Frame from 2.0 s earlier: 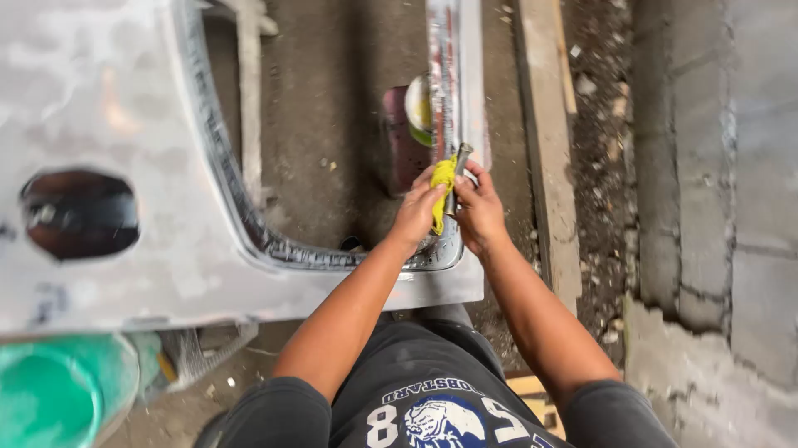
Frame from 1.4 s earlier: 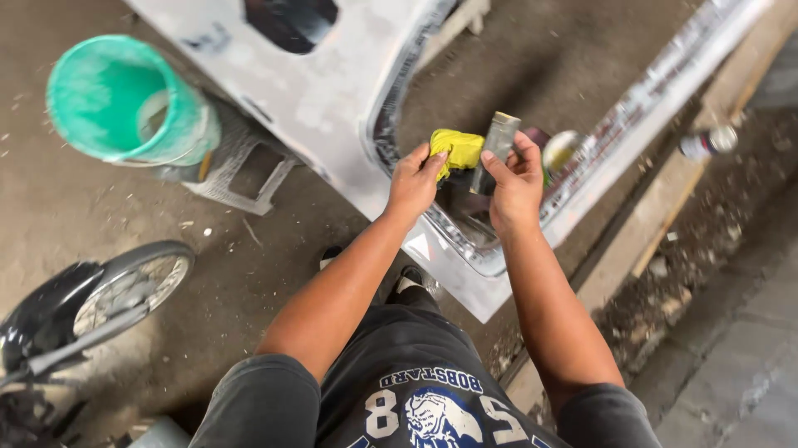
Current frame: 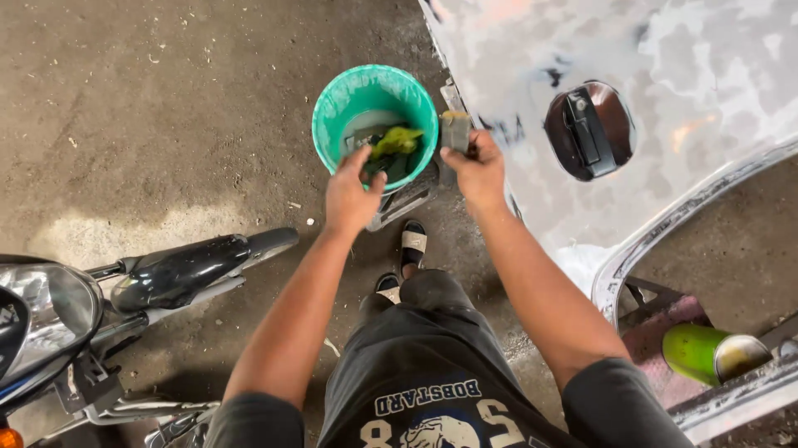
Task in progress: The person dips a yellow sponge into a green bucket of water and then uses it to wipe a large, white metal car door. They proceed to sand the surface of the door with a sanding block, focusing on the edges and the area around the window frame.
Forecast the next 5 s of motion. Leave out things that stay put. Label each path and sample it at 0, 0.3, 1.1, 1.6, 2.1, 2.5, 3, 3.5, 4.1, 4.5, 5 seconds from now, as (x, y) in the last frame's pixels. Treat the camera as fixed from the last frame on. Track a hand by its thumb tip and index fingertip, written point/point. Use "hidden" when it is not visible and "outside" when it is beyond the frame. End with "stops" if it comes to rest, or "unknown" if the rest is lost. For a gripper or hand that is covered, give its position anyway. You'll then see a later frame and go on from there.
yellow and grey cloth: (397, 144) (390, 141) (390, 141) (403, 142) (387, 137) (357, 21) (380, 84) (370, 70) (371, 129) (350, 79) (342, 33)
dark grey sanding block: (454, 146) (398, 136) (345, 102) (344, 106) (344, 117) (352, 108) (368, 80) (357, 90) (326, 101) (326, 104) (406, 115)
left hand: (383, 179)/(366, 147) (406, 174)/(382, 144) (351, 119)/(338, 111) (347, 122)/(338, 117) (346, 129)/(340, 127) (359, 120)/(354, 115) (373, 101)/(372, 92) (355, 103)/(359, 99) (334, 114)/(323, 107) (330, 118)/(326, 112) (334, 59)/(331, 44)
right hand: (442, 157)/(453, 148) (391, 150)/(394, 137) (376, 141)/(391, 129) (393, 163)/(398, 161) (386, 149)/(389, 146) (366, 37)/(369, 34) (373, 68)/(380, 71) (369, 58)/(375, 61) (371, 149)/(377, 143) (361, 80)/(362, 78) (370, 23)/(392, 27)

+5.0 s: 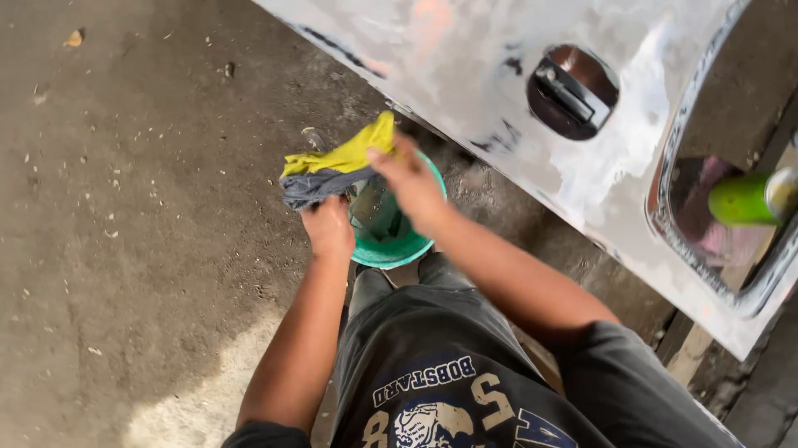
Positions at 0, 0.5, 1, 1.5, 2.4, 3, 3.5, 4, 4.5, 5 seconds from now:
yellow and grey cloth: (337, 164) (504, 161) (608, 169) (649, 235) (681, 250) (716, 276) (780, 324) (759, 310) (760, 308) outside
dark grey sanding block: (417, 182) (524, 148) (555, 174) (571, 182) (613, 199) (728, 267) (736, 285) (732, 281) (762, 306) outside
left hand: (335, 184)/(322, 171) (497, 187)/(499, 165) (551, 190)/(546, 169) (568, 198)/(564, 178) (609, 213)/(614, 193) (721, 280)/(728, 262) (733, 298)/(736, 280) (730, 293)/(731, 276) (756, 315)/(761, 299) outside
right hand: (373, 155)/(382, 136) (526, 162)/(508, 171) (598, 166)/(628, 151) (661, 253)/(678, 240) (670, 265)/(686, 255) (700, 291)/(713, 275) (758, 330)/(778, 326) (752, 326)/(765, 312) (751, 319)/(767, 312) (797, 249)/outside

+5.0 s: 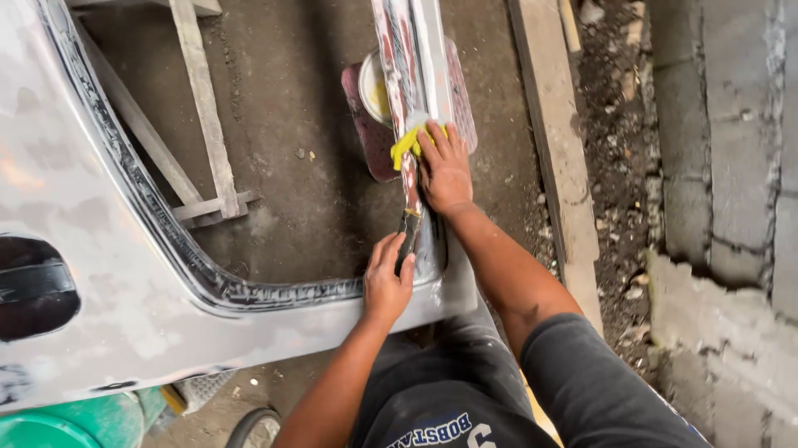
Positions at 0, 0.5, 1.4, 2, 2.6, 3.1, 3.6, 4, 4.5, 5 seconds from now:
yellow and grey cloth: (410, 144) outside (408, 53) (429, 162) outside (441, 168) (434, 159) (414, 97) (409, 82) (408, 64)
dark grey sanding block: (407, 239) (420, 191) (405, 207) (407, 202) (410, 197) (433, 148) (479, 158) (473, 153) (457, 141) (454, 124)
left hand: (410, 257)/(400, 234) (430, 207)/(415, 190) (415, 220)/(401, 206) (417, 217)/(404, 202) (420, 211)/(406, 196) (447, 164)/(428, 145) (471, 194)/(433, 165) (428, 128)/(418, 98) (431, 111)/(408, 76) (430, 95)/(407, 58)
right hand: (419, 162)/(419, 133) outside (404, 78)/(410, 39) (426, 198)/(432, 164) (401, 35)/outside (445, 211)/(448, 169) (471, 155)/(469, 146) (471, 151)/(481, 134) (454, 141)/(468, 123) (455, 125)/(456, 115)

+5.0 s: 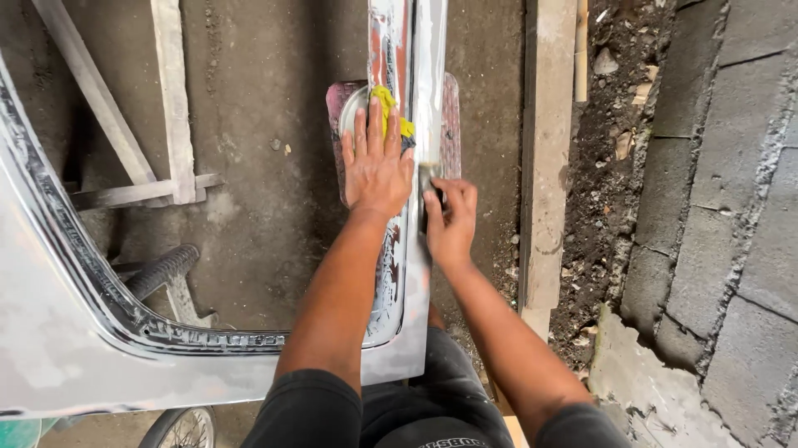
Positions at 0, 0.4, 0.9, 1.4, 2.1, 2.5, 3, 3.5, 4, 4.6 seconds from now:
dark grey sanding block: (429, 193) (432, 135) (431, 118) (435, 115) (431, 122) (431, 88) (427, 100) (430, 157) (425, 215) (423, 227)
left hand: (409, 152)/(390, 107) (413, 154)/(394, 109) (412, 156)/(391, 113) (415, 159)/(402, 114) stops
right hand: (429, 194)/(433, 183) (431, 135)/(436, 123) (431, 118)/(437, 105) (436, 115)/(442, 103) (432, 127)/(438, 114) (433, 86)/(438, 73) (430, 96)/(432, 82) (433, 150)/(437, 138) (426, 203)/(428, 188) (424, 225)/(427, 212)

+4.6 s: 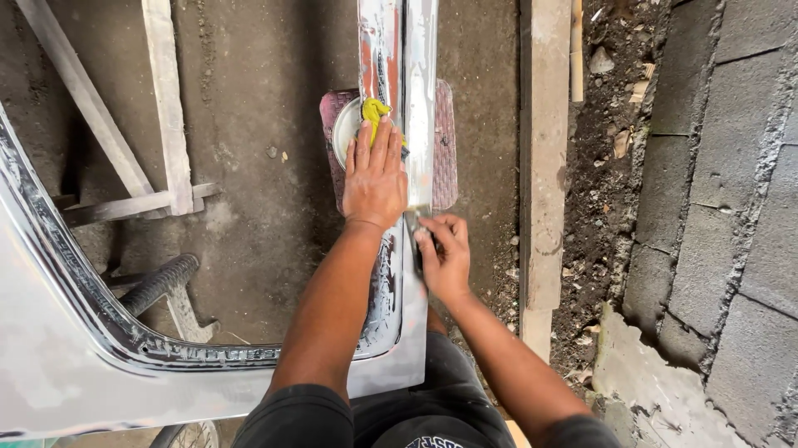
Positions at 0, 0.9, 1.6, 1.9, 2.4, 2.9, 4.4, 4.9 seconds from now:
dark grey sanding block: (418, 236) (421, 137) (421, 209) (421, 206) (418, 245) (419, 230) (416, 241) (421, 227)
right hand: (419, 235)/(422, 222) (423, 146)/(426, 132) (421, 208)/(421, 192) (421, 202)/(424, 187) (420, 247)/(420, 230) (419, 232)/(423, 228) (432, 257)/(422, 227) (412, 241)/(418, 214)

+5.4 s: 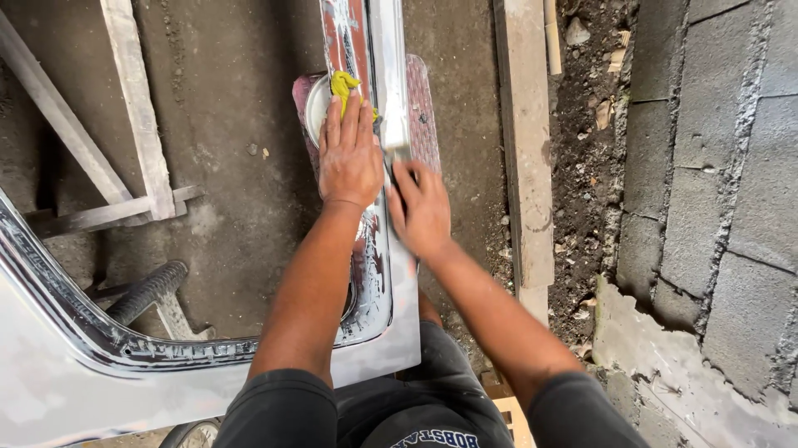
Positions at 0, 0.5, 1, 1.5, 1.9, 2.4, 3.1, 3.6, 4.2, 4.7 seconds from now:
yellow and grey cloth: (345, 91) (344, 92) (346, 93) (343, 94) (347, 69) (336, 13) (336, 13) (336, 15) stops
dark grey sanding block: (400, 177) (400, 135) (399, 182) (395, 183) (401, 18) (390, 44) outside outside outside (384, 24)
left hand: (374, 138)/(364, 100) (375, 141)/(364, 102) (376, 143)/(365, 103) (375, 145)/(364, 104) (376, 118)/(365, 74) (370, 72)/(354, 19) (369, 74)/(356, 24) stops
right hand: (391, 191)/(397, 164) (389, 154)/(400, 120) (395, 227)/(395, 186) (391, 230)/(392, 193) (391, 74)/(394, 30) (385, 86)/(384, 48) outside (381, 14)/outside (379, 13)/outside (388, 80)/(380, 41)

